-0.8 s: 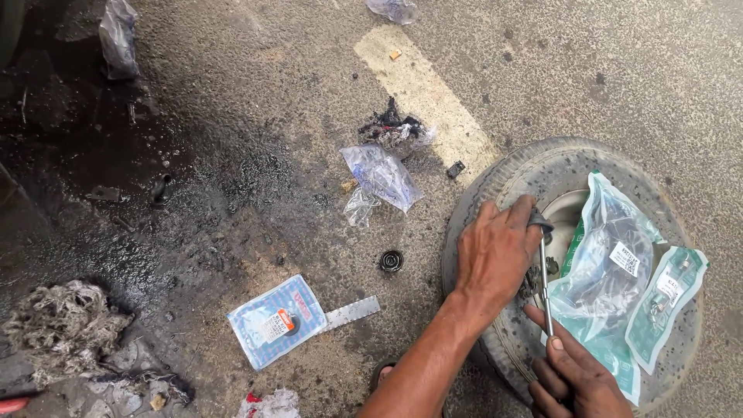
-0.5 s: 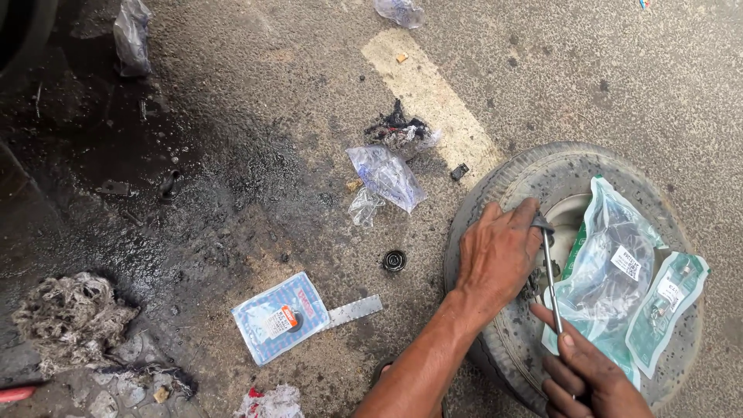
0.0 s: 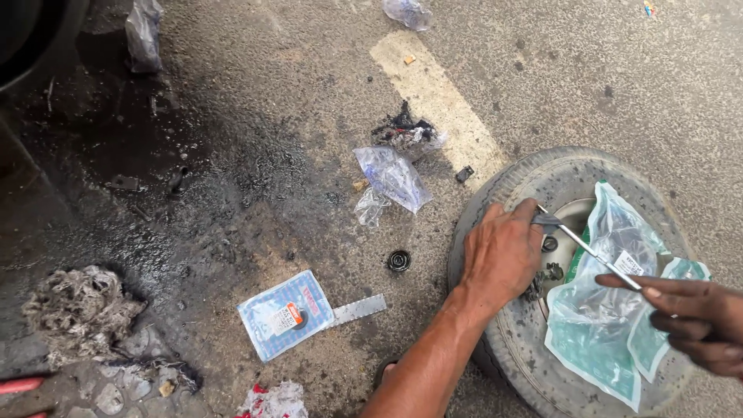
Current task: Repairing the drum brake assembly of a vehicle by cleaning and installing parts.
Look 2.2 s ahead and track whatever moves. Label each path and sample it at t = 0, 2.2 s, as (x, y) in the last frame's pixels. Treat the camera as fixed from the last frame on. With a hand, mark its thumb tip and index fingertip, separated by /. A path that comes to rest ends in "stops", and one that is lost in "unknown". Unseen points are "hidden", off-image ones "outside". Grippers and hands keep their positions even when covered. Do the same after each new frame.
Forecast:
left hand: (536, 228)/(530, 207) (556, 249)/(547, 236)

